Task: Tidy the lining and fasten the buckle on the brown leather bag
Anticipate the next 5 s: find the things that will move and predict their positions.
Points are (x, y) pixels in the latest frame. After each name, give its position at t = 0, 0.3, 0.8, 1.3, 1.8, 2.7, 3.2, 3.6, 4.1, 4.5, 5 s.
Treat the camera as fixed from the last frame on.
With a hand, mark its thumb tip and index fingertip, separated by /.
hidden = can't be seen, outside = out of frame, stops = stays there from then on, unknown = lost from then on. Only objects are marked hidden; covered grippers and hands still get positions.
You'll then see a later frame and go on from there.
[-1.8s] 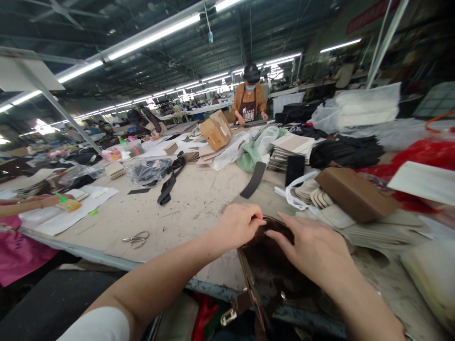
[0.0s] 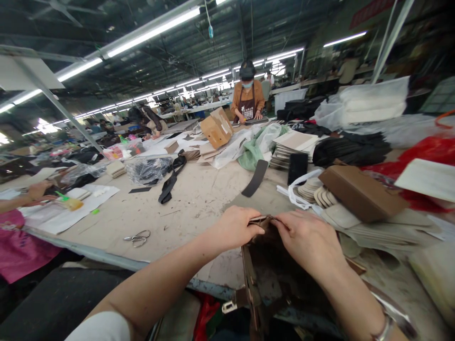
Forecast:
brown leather bag: (281, 279) (282, 279) (286, 285) (284, 285) (283, 285) (277, 278) (266, 275) (265, 277) (261, 268) (262, 264) (266, 265)
left hand: (263, 232)/(261, 227) (253, 230)/(263, 219) (260, 227)/(259, 225) (257, 229)/(261, 233) (257, 226)/(258, 227) (257, 240)/(248, 236) (237, 249)/(231, 247) (248, 265)/(244, 258) (251, 245)/(246, 245) (256, 249)/(249, 242) (256, 227)/(248, 240)
right hand: (278, 220)/(279, 227) (279, 220)/(284, 229) (278, 222)/(282, 231) (278, 224)/(281, 232) (277, 224)/(280, 230) (279, 222)/(282, 227) (279, 223)/(282, 226) (279, 222)/(278, 221) (272, 229)/(262, 223) (275, 224)/(264, 218) (274, 222)/(270, 224)

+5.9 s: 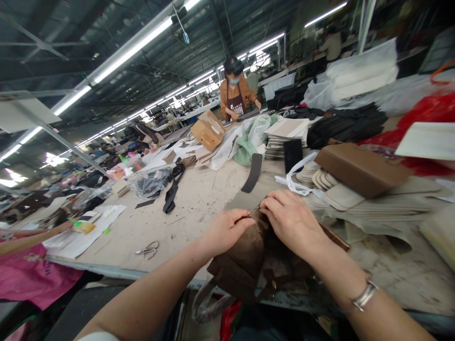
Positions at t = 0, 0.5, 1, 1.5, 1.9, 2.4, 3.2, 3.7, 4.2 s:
left hand: (253, 221)/(254, 226) (249, 223)/(248, 219) (256, 222)/(250, 228) (251, 206)/(244, 223) (253, 205)/(248, 223) (256, 219)/(247, 227) (258, 221)/(251, 227) (264, 230)/(251, 229) (262, 221)/(255, 226)
right hand: (265, 209)/(264, 209) (265, 216)/(262, 215) (262, 226)/(265, 231) (269, 224)/(267, 230) (274, 227)/(268, 230) (266, 223)/(269, 231) (264, 221)/(270, 223) (272, 224)/(270, 230) (271, 223)/(271, 230)

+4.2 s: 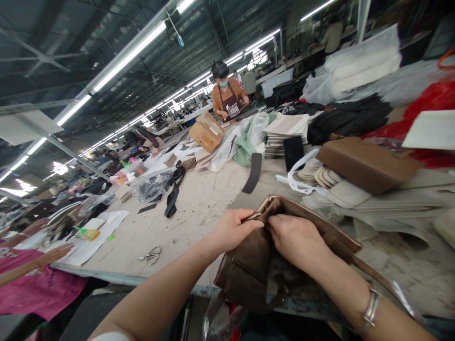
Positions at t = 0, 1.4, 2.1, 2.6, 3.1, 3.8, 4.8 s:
brown leather bag: (276, 260) (282, 261) (294, 256) (295, 255) (293, 256) (293, 254) (296, 253)
left hand: (262, 224)/(256, 230) (252, 214)/(247, 223) (258, 210)/(259, 207) (272, 211)/(265, 210) (268, 207)/(265, 211) (266, 204)/(261, 209) (271, 209)/(270, 196)
right hand: (273, 226)/(273, 232) (285, 217)/(274, 203) (280, 208)/(273, 207) (280, 204)/(281, 207) (278, 203)/(285, 208) (273, 199)/(281, 205) (281, 206)/(274, 199)

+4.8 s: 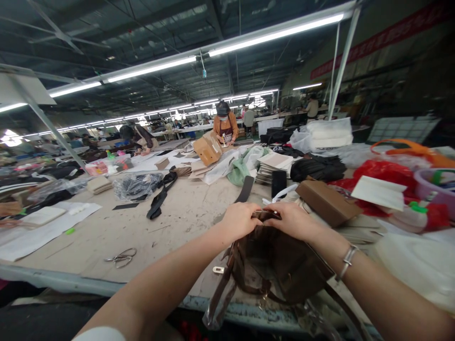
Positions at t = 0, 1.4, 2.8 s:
brown leather bag: (276, 260) (263, 259) (246, 249)
right hand: (269, 220)/(263, 214) (307, 228)/(295, 227) (283, 268)/(279, 235)

